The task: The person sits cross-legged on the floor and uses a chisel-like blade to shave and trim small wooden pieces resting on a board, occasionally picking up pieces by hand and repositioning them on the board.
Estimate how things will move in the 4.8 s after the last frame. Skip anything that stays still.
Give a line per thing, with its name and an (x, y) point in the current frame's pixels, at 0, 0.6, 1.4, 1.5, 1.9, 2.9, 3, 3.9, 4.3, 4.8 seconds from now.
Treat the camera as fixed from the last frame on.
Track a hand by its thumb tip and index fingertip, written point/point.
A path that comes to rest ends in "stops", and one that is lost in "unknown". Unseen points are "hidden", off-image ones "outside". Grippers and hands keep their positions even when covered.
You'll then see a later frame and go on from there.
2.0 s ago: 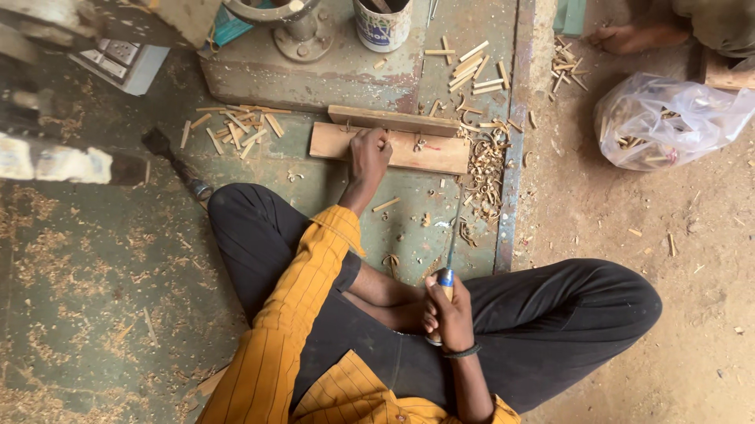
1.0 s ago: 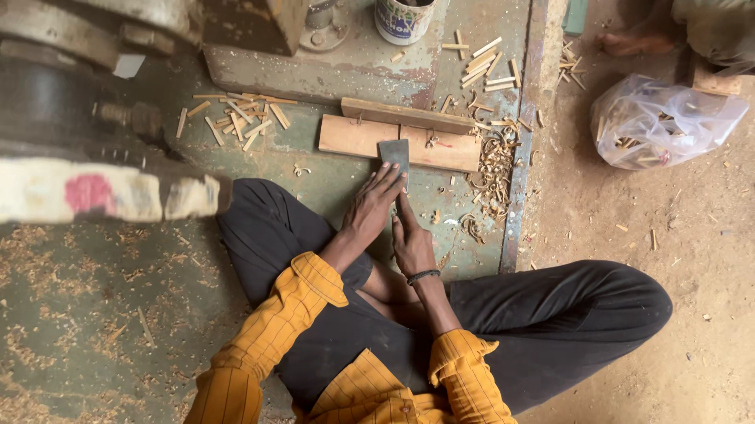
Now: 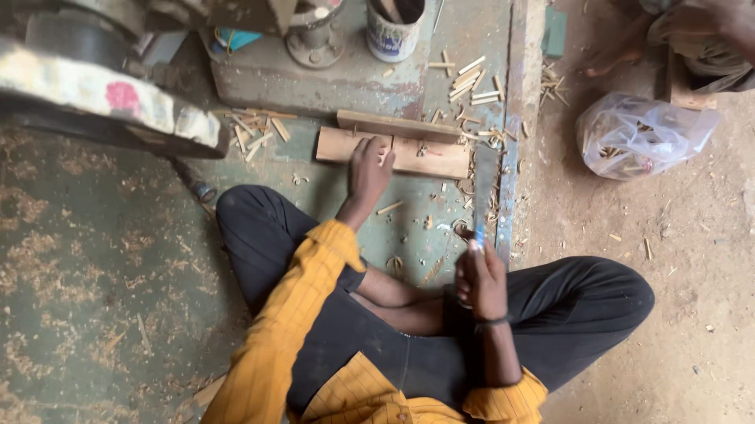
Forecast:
wide chisel with blue collar and wooden handle: (480, 230) (484, 223) (496, 236) (497, 235) (493, 237) (407, 227) (394, 223) (389, 197) (389, 220) (389, 221)
small wooden stick: (388, 148) (262, 129) hidden hidden hidden hidden hidden hidden hidden hidden
small wooden stick: (389, 208) (389, 208) (392, 203) (390, 194) (398, 192) (394, 150) stops
left hand: (391, 152)/(383, 143) (269, 120)/(263, 116) (390, 205)/(389, 198) (391, 198)/(389, 190) (395, 194)/(397, 182) (384, 226)/(397, 188) (384, 238)/(400, 200) (387, 206)/(398, 176) (387, 221)/(398, 189) (387, 221)/(399, 190)
right hand: (477, 244)/(462, 234) (473, 238)/(464, 228) (484, 248)/(476, 235) (483, 248)/(477, 235) (479, 248)/(473, 234) (402, 252)/(420, 217) (391, 244)/(404, 212) (390, 210)/(397, 186) (388, 233)/(398, 205) (390, 231)/(396, 204)

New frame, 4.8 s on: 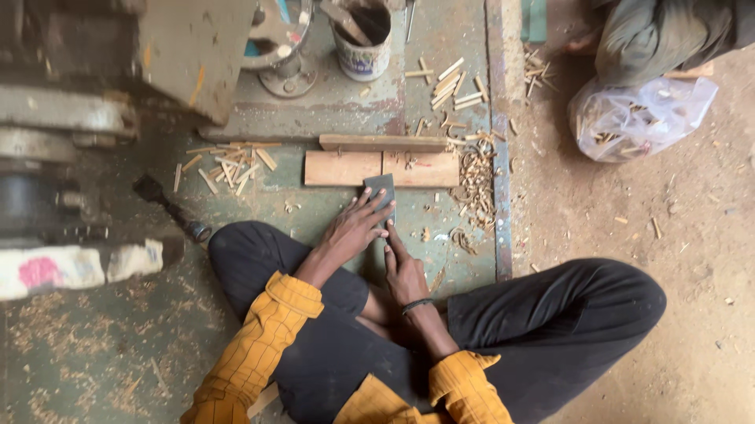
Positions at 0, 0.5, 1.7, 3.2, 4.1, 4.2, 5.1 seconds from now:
wide chisel with blue collar and wooden handle: (386, 236) (383, 207) (416, 244) (383, 236) (384, 214) (385, 231) (385, 206)
left hand: (384, 235)/(392, 203) (379, 198)/(386, 172) (372, 166)/(370, 159) (375, 238)/(389, 205) (374, 218)/(392, 187) (377, 232)/(393, 199) (378, 197)/(398, 171)
right hand: (387, 247)/(390, 219) (382, 217)/(387, 189) (410, 263)/(429, 227) (378, 255)/(388, 223) (381, 237)/(392, 207) (383, 249)/(393, 216) (379, 216)/(393, 186)

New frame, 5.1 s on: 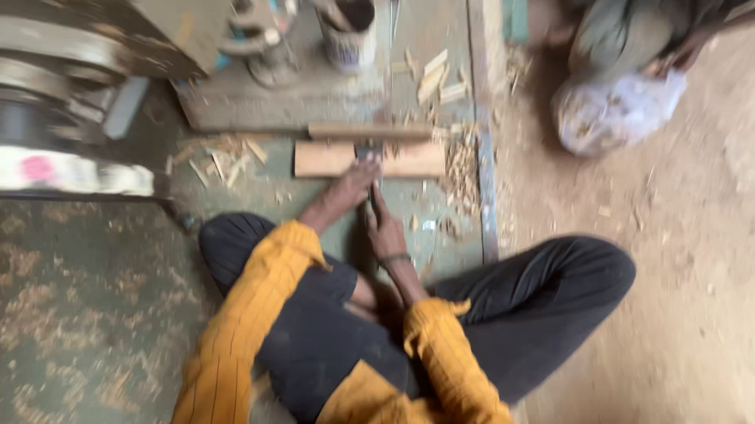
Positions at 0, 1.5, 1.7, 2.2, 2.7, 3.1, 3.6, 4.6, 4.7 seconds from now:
wide chisel with blue collar and wooden handle: (373, 197) (506, 249) (492, 237) (484, 233) (477, 248) (481, 283) (536, 251) (502, 256) (493, 247)
small wooden stick: hidden (464, 222) (446, 253) (414, 271) (394, 278) (361, 227) (261, 176) hidden hidden
left hand: (366, 189)/(385, 163) (474, 219)/(477, 209) (455, 257)/(459, 246) (417, 276)/(418, 268) (401, 281)/(401, 267) (352, 241)/(365, 219) (277, 180)/(265, 163) (410, 63)/(412, 63) (411, 63)/(411, 66)
right hand: (368, 206)/(380, 176) (476, 254)/(480, 253) (465, 249)/(476, 244) (455, 251)/(456, 244) (450, 261)/(449, 255) (457, 283)/(458, 261) (506, 255)/(499, 250) (498, 259)/(488, 252) (480, 253)/(475, 247)

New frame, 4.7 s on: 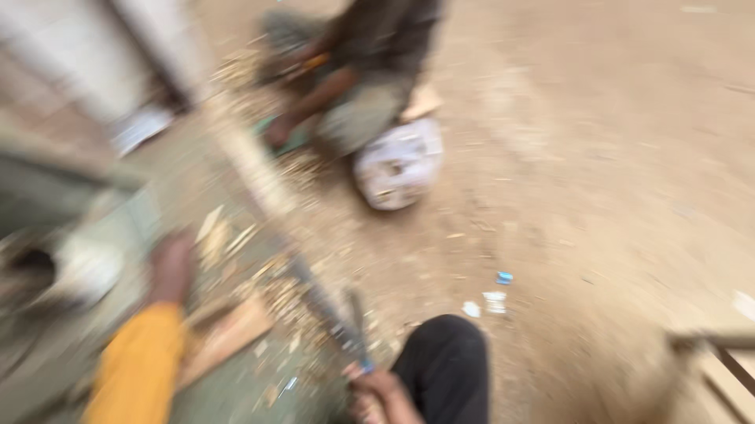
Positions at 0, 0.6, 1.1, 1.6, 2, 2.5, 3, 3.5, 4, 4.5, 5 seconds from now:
wide chisel with blue collar and wooden handle: (366, 359) (367, 356) (371, 363) (364, 363) (365, 363) (367, 365) (343, 364) (240, 423) outside (239, 421) (221, 401)
small pale wooden stick: hidden (188, 344) (169, 401) (172, 359) (154, 366) (196, 348) stops
left hand: (193, 230)/(196, 231) (185, 345)/(176, 318) (169, 394)/(164, 381) (180, 366)/(167, 361) (166, 371)/(157, 369) (211, 352)/(194, 345) (201, 344)/(182, 338) (195, 419)/(180, 399) (239, 405)/(218, 383) (235, 398)/(218, 372) (221, 373)/(204, 349)
right hand: (356, 375)/(349, 371) (357, 356)/(350, 358) (358, 362)/(355, 369) (358, 361)/(352, 368) (359, 363)/(352, 370) (362, 364)/(354, 369) (342, 398)/(341, 386) outside outside outside (227, 417)/outside

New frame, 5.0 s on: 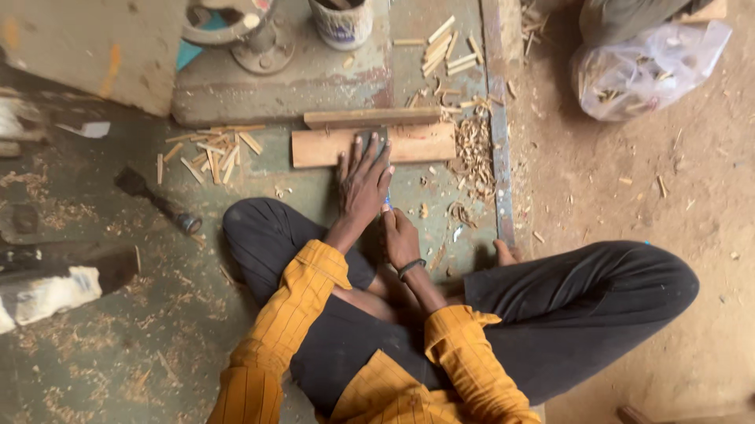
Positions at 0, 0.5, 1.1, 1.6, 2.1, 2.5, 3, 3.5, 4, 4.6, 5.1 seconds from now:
wide chisel with blue collar and wooden handle: (383, 192) (389, 219) (385, 190) (388, 217) (381, 190) (443, 226) (432, 219) (406, 220) (439, 221) (437, 217) (427, 218)
left hand: (391, 172)/(387, 145) (396, 194)/(390, 167) (392, 163)/(391, 138) (396, 190)/(393, 164) (388, 164)/(389, 134) (380, 151)/(374, 138) (380, 135)/(377, 132) (363, 137)/(361, 130) (399, 143)/(395, 126) (383, 139)/(379, 128) (381, 141)/(374, 128)
right hand: (386, 206)/(381, 223) (392, 230)/(390, 249) (383, 188)/(382, 208) (391, 227)/(387, 249) (382, 190)/(377, 205) (444, 241)/(425, 256) (434, 236)/(419, 252) (411, 238)/(404, 255) (442, 236)/(426, 250) (440, 233)/(422, 245) (429, 235)/(416, 250)

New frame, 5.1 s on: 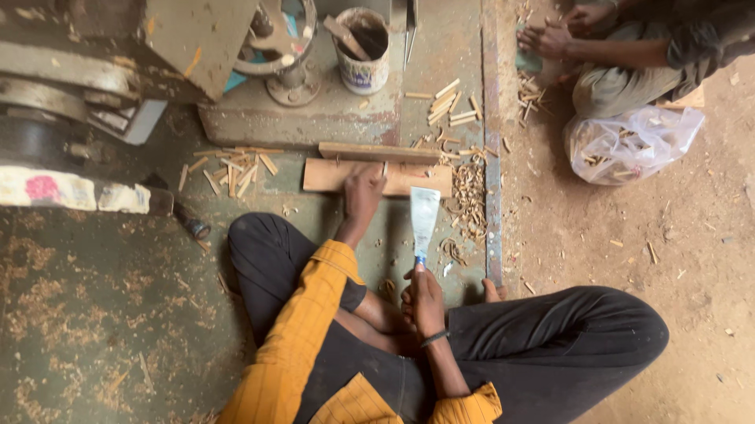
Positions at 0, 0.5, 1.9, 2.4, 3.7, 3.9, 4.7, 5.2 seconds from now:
wide chisel with blue collar and wooden handle: (421, 251) (382, 245) (444, 259) (424, 259) (384, 216) (412, 232) (519, 256) (514, 260)
small pale wooden stick: (385, 171) (385, 176) (386, 169) (385, 170) (387, 177) (387, 178) (411, 207) (467, 250)
left hand: (386, 177)/(381, 165) (376, 235)/(390, 218) (389, 171)/(383, 168) (387, 169)/(382, 168) (389, 205)/(395, 186) (362, 203)/(363, 187) (409, 219)/(406, 198) (468, 238)/(465, 235)
right hand: (421, 267)/(408, 281) (383, 261)/(379, 279) (442, 272)/(426, 288) (424, 273)/(411, 290) (383, 223)/(379, 247) (415, 247)/(406, 267) (516, 267)/(499, 276) (509, 277)/(493, 285)

